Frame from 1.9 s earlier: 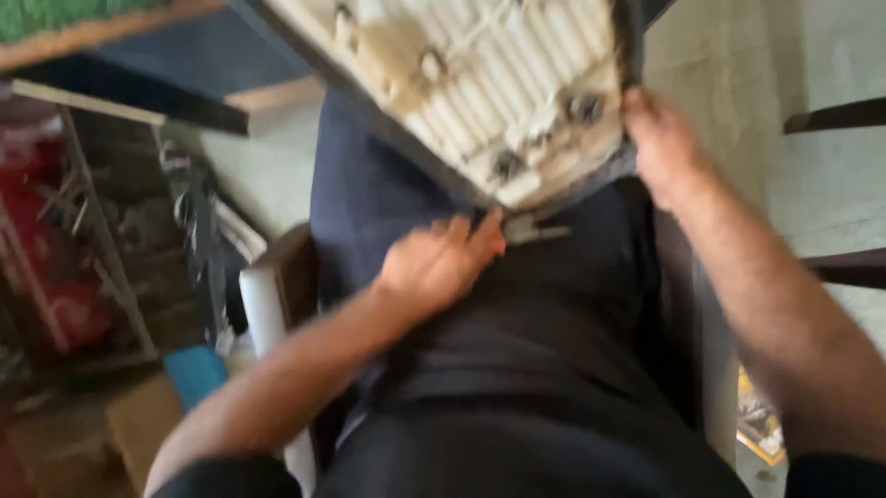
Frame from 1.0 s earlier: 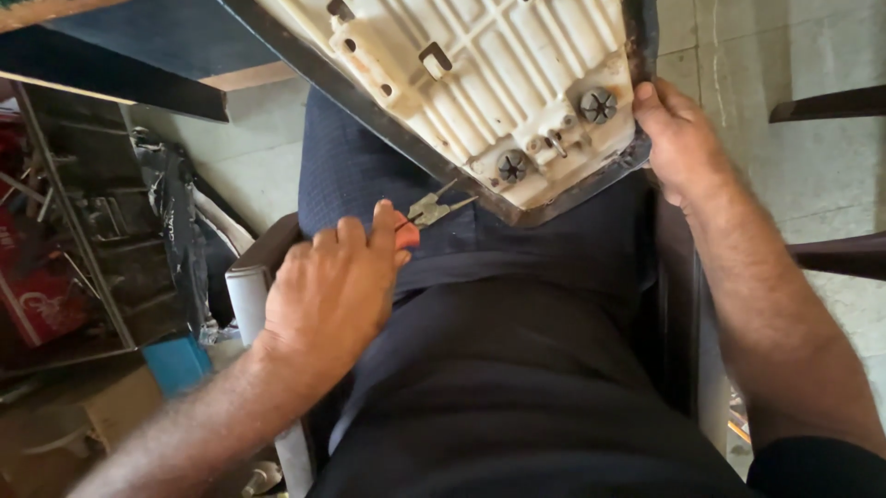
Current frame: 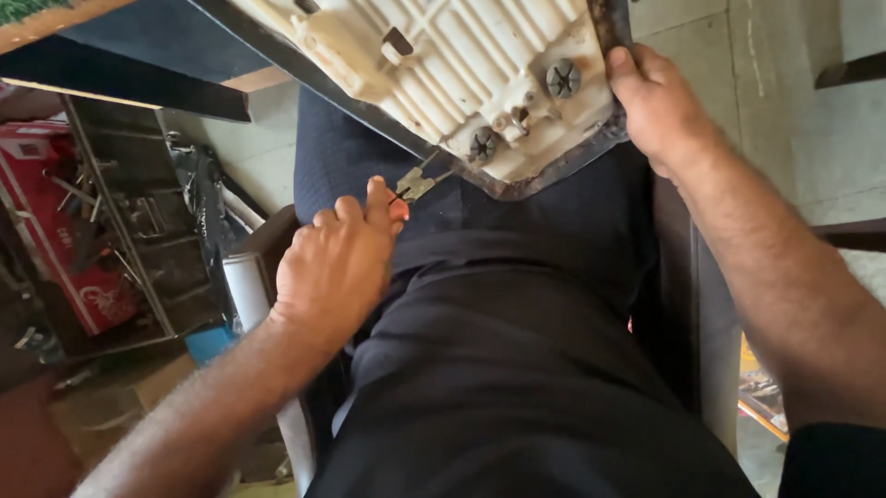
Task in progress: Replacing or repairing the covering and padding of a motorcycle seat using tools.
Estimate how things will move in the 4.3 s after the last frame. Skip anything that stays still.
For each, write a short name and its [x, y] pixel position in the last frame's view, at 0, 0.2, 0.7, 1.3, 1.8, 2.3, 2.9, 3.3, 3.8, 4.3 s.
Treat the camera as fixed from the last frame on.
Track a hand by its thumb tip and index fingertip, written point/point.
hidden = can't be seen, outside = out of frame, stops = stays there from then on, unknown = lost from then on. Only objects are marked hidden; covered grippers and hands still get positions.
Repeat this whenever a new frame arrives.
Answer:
motorcycle seat with cream plastic base: [446, 66] [450, 64] [458, 61] [459, 65] [464, 66] [473, 63] [476, 69] [469, 74] [476, 71] [468, 78]
left hand: [397, 222]/[371, 184] [398, 229]/[374, 184] [396, 237]/[366, 197] [408, 219]/[379, 187] [414, 227]/[384, 187] [412, 221]/[388, 181] [400, 231]/[369, 187] [402, 208]/[373, 178] [411, 217]/[382, 179] [407, 236]/[385, 195]
right hand: [616, 53]/[592, 61] [620, 48]/[596, 56] [624, 50]/[598, 60] [622, 49]/[599, 56] [617, 49]/[597, 56] [623, 45]/[599, 51] [621, 46]/[600, 55] [615, 47]/[594, 56] [623, 35]/[594, 41] [621, 53]/[594, 61]

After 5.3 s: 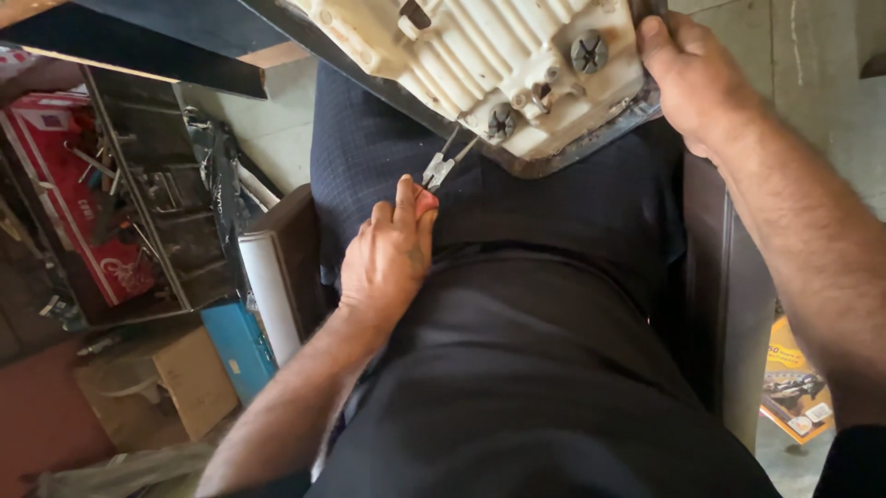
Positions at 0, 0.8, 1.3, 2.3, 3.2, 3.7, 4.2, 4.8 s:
motorcycle seat with cream plastic base: [478, 55] [487, 55] [486, 57] [488, 57] [465, 41] [458, 41] [460, 44] [453, 38]
red-handled needle-nose pliers: [433, 177] [429, 191] [429, 177] [430, 174] [424, 188] [425, 174] [424, 197] [428, 174]
left hand: [434, 215]/[405, 178] [430, 229]/[403, 191] [423, 222]/[388, 178] [426, 212]/[402, 172] [418, 229]/[390, 184] [421, 218]/[396, 177] [422, 234]/[395, 193] [428, 217]/[398, 179]
right hand: [647, 21]/[618, 27] [650, 31]/[627, 39] [650, 20]/[621, 27] [652, 21]/[619, 34] [644, 23]/[613, 40] [640, 19]/[615, 30] [637, 26]/[609, 43] [638, 12]/[611, 26]

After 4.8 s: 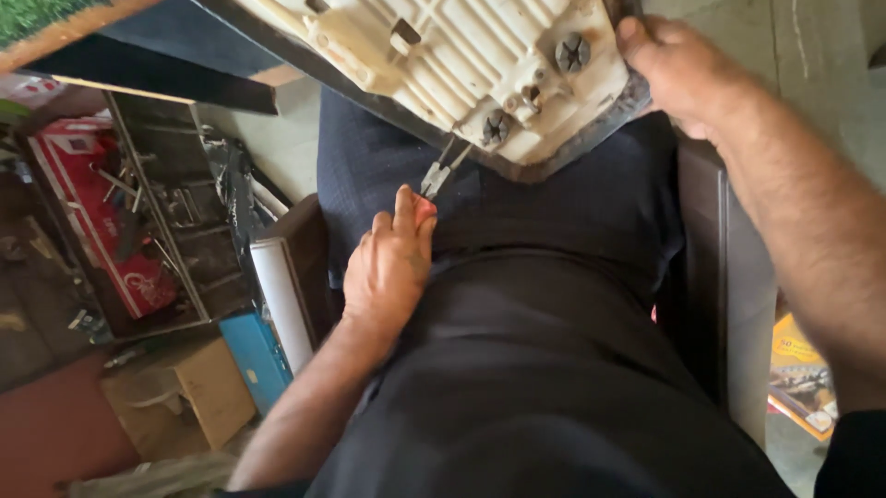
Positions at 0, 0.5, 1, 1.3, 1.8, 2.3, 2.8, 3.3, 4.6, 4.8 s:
motorcycle seat with cream plastic base: [451, 58] [446, 53] [435, 45] [435, 48] [440, 43] [423, 6] [435, 2] [423, 18] [507, 6] outside
red-handled needle-nose pliers: [432, 184] [434, 198] [429, 189] [432, 190] [437, 191] [438, 192] [437, 183] [448, 199] [305, 94] [310, 61]
left hand: [432, 224]/[404, 190] [435, 225]/[412, 193] [427, 228]/[399, 194] [431, 226]/[403, 194] [438, 225]/[417, 191] [440, 223]/[415, 192] [436, 221]/[409, 188] [444, 221]/[423, 188] [373, 104]/[328, 96] [374, 76]/[330, 53]
right hand: [622, 27]/[599, 41] [624, 30]/[602, 43] [616, 33]/[594, 46] [615, 30]/[597, 48] [624, 22]/[600, 40] [617, 21]/[595, 47] [627, 19]/[602, 34] [622, 46]/[602, 56] [653, 61]/[646, 80] [668, 63]/[654, 68]

